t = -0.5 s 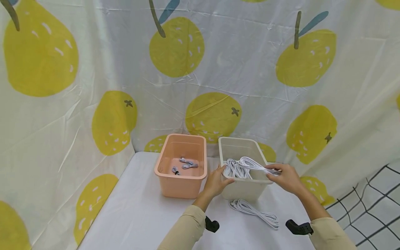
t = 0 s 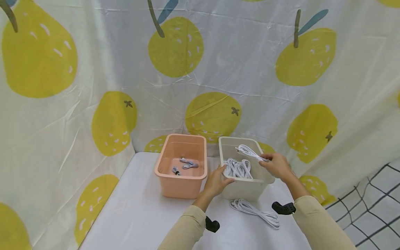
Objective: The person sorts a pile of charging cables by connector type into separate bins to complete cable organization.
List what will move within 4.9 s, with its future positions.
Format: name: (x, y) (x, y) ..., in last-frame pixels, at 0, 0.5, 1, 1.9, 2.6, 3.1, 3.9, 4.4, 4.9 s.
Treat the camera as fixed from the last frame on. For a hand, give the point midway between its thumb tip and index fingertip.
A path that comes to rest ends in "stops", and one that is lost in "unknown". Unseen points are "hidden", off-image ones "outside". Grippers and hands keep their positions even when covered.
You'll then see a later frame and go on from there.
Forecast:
coiled white charging cable: (252, 153) (238, 160) hidden hidden hidden hidden hidden hidden hidden
right hand: (264, 161) (251, 150) (252, 153) (258, 155) (267, 169) (271, 182) (262, 213) stops

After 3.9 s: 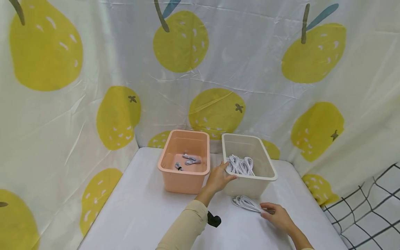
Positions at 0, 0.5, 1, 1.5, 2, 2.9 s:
coiled white charging cable: (255, 207) (254, 207) (254, 206) (257, 202) (261, 194) (260, 156)
right hand: (264, 211) (265, 212) (266, 211) (270, 207) (274, 198) (273, 161)

